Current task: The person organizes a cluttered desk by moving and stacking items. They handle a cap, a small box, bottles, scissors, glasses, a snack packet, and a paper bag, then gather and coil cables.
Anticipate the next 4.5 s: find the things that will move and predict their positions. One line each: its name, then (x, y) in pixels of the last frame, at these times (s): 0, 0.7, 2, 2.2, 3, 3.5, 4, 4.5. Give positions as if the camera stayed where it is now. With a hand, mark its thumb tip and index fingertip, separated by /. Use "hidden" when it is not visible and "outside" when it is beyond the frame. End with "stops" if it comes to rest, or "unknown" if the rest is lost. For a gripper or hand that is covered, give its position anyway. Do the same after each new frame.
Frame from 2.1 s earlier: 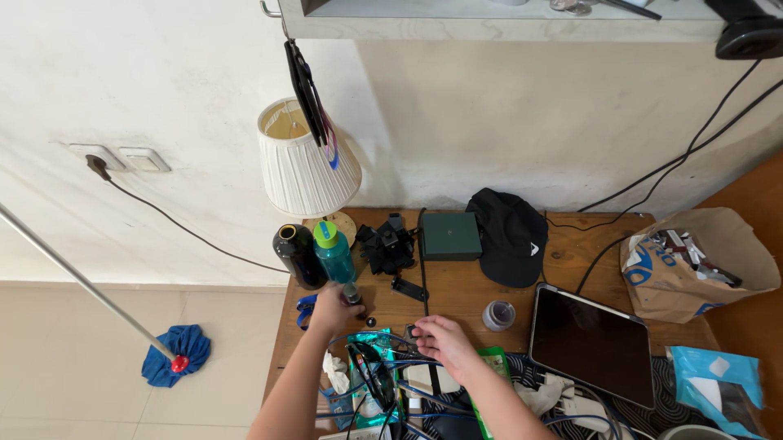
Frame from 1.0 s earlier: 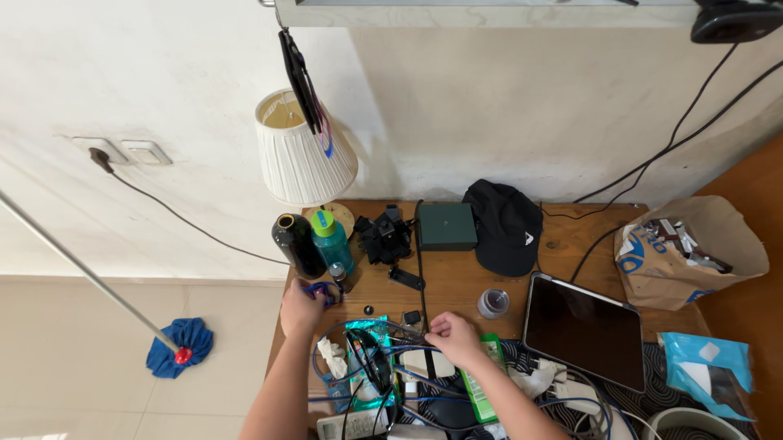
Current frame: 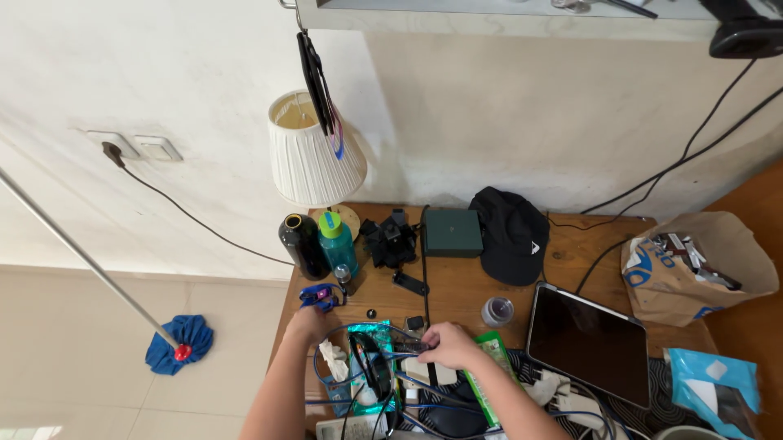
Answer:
thin wire-framed eyeglasses: (410, 343) (413, 338) (416, 326) (408, 326) (379, 321) (381, 317) (371, 311) (338, 312)
left hand: (326, 321)/(322, 325) (326, 312)/(326, 325) (385, 308)/(395, 312) (378, 307)/(385, 309) (358, 305)/(361, 298) (360, 303)/(362, 295) (351, 306)/(356, 299) (323, 305)/(326, 302)
right hand: (418, 361)/(421, 345) (426, 354)/(432, 342) (441, 347)/(444, 323) (431, 347)/(434, 321) (420, 309)/(412, 306) (423, 306)/(417, 299) (412, 302)/(410, 291) (383, 306)/(377, 297)

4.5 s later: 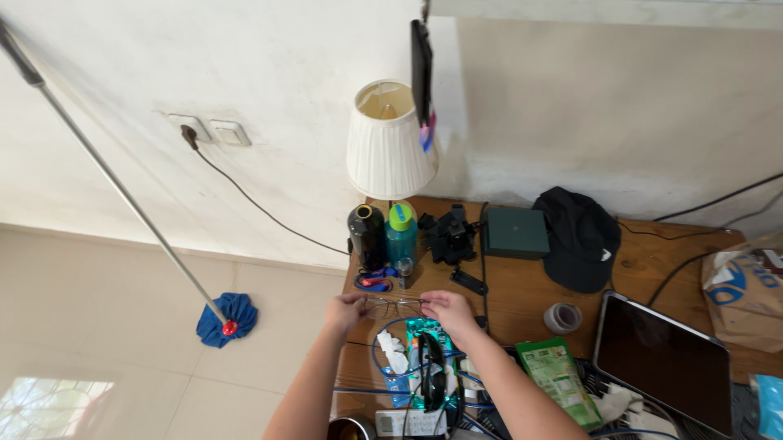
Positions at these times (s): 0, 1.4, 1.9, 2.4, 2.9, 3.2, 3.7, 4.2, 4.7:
black sunglasses: (432, 369) (433, 371) (439, 306) (396, 303) (365, 321) (367, 318) (379, 314) stops
crumpled white tissue: (393, 351) (393, 351) (393, 351) (393, 351) (393, 351) (393, 351) (393, 351) (393, 361) (416, 353)
left hand: (367, 297)/(369, 293) (387, 324)/(381, 324) (392, 354)/(389, 359) (368, 308)/(379, 314) (360, 307)/(360, 312) (358, 310)/(357, 305) (355, 303)/(352, 306) (361, 317)/(349, 306) (354, 315)/(351, 306)
right hand: (428, 303)/(422, 294) (417, 347)/(427, 335) (431, 293)/(438, 282) (382, 315)/(391, 287) (362, 341)/(367, 315) (366, 336)/(367, 309) (407, 319)/(405, 310) (391, 347)/(394, 343) (416, 344)/(419, 335)

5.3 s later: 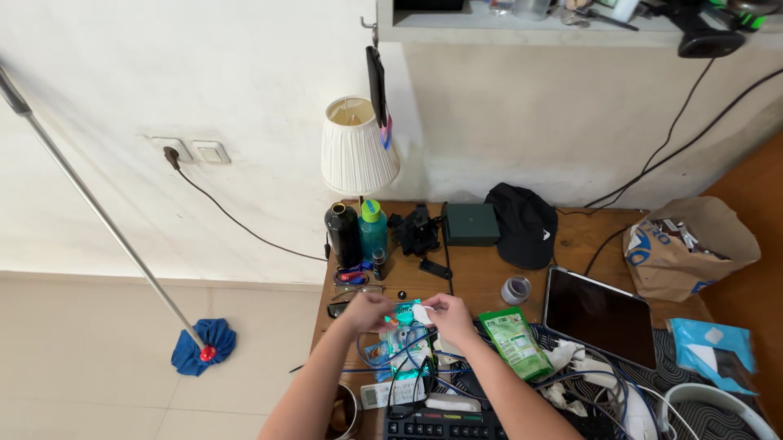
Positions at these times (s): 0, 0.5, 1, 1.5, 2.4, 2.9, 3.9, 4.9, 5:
crumpled white tissue: (422, 313) (464, 304) (633, 316) (755, 302) outside (767, 261) hidden hidden hidden
brown paper bag with blue print: (686, 248) (686, 248) (686, 248) (686, 248) (660, 244) (716, 278) (719, 298) stops
left hand: (391, 305)/(394, 304) (452, 298)/(449, 294) (587, 304)/(578, 291) (691, 287)/(677, 276) (662, 295)/(662, 283) (702, 316)/(709, 303) (567, 323)/(573, 312) (383, 307)/(387, 303) (372, 302)/(376, 299)
right hand: (422, 310)/(420, 304) (457, 306)/(456, 293) (597, 307)/(596, 299) (698, 291)/(705, 281) (737, 282)/(747, 275) (721, 263)/(728, 256) (675, 305)/(674, 302) (469, 322)/(465, 319) (461, 323)/(457, 319)

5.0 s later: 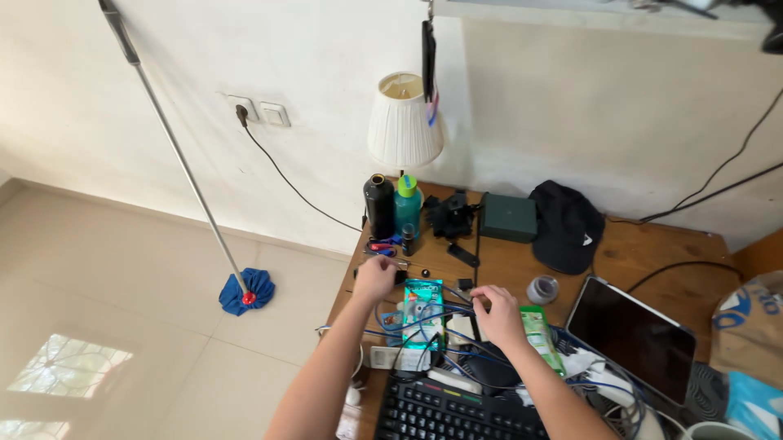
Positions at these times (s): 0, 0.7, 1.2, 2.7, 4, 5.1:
black-framed glasses: (414, 356) (414, 356) (420, 353) (417, 305) (375, 281) (379, 280)
left hand: (393, 266)/(397, 264) (370, 295)/(377, 270) (375, 280)/(382, 264) (377, 281)/(383, 264) (369, 293)/(369, 290) (386, 317)/(384, 314)
right hand: (474, 300)/(472, 295) (473, 318)/(469, 314) (451, 352)/(438, 359) (434, 323)/(436, 325) (396, 274)/(391, 273) (421, 327)/(421, 309)

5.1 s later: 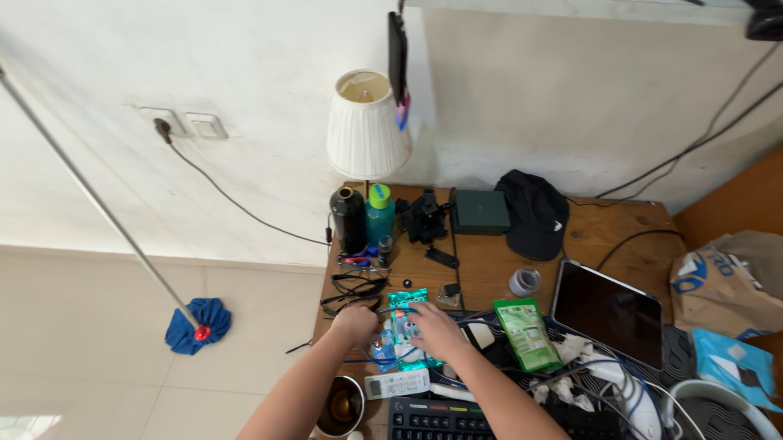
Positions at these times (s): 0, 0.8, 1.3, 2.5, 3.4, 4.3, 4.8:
small blue packet: (383, 351) (378, 328) (364, 320) (347, 330) stops
green Milo pouch: (527, 335) (527, 335) (527, 335) (528, 330) (543, 327) (575, 314) (639, 308)
left hand: (371, 335)/(368, 331) (366, 316)/(366, 319) (346, 313)/(349, 318) (352, 308)/(350, 308) (524, 315)/(514, 304) (558, 310)/(546, 278) (642, 292)/(638, 303)
right hand: (412, 341)/(409, 321) (415, 336)/(415, 325) (416, 335)/(415, 324) (516, 327)/(528, 316) (538, 338)/(535, 323) (570, 316)/(569, 310) (635, 317)/(639, 305)

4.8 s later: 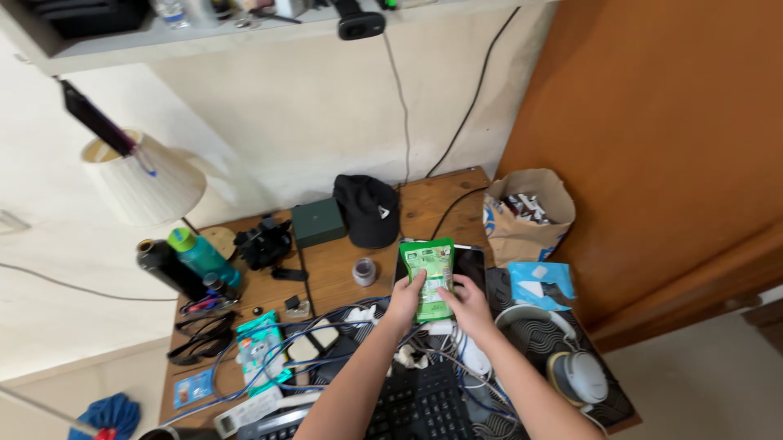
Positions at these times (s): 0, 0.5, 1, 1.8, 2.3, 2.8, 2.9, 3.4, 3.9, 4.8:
brown paper bag with blue print: (527, 218) (527, 218) (527, 218) (504, 219) (518, 224) stops
green Milo pouch: (429, 280) (525, 205) (539, 187) (496, 207) (500, 205) (504, 210) stops
left hand: (429, 266)/(436, 275) (447, 252)/(450, 248) (513, 233)/(517, 210) (502, 248)/(502, 240) (454, 263)/(456, 246) (446, 258)/(449, 243) (441, 259)/(444, 247) (397, 297)/(401, 290) (388, 361)/(389, 352) (391, 332)/(389, 328)
right hand: (433, 289)/(442, 275) (523, 218)/(543, 212) (544, 200)/(565, 194) (520, 228)/(526, 212) (512, 227)/(513, 214) (483, 223)/(494, 232) (487, 227)/(498, 230) (448, 275)/(439, 262) (416, 376)/(420, 364) (398, 337)/(400, 331)

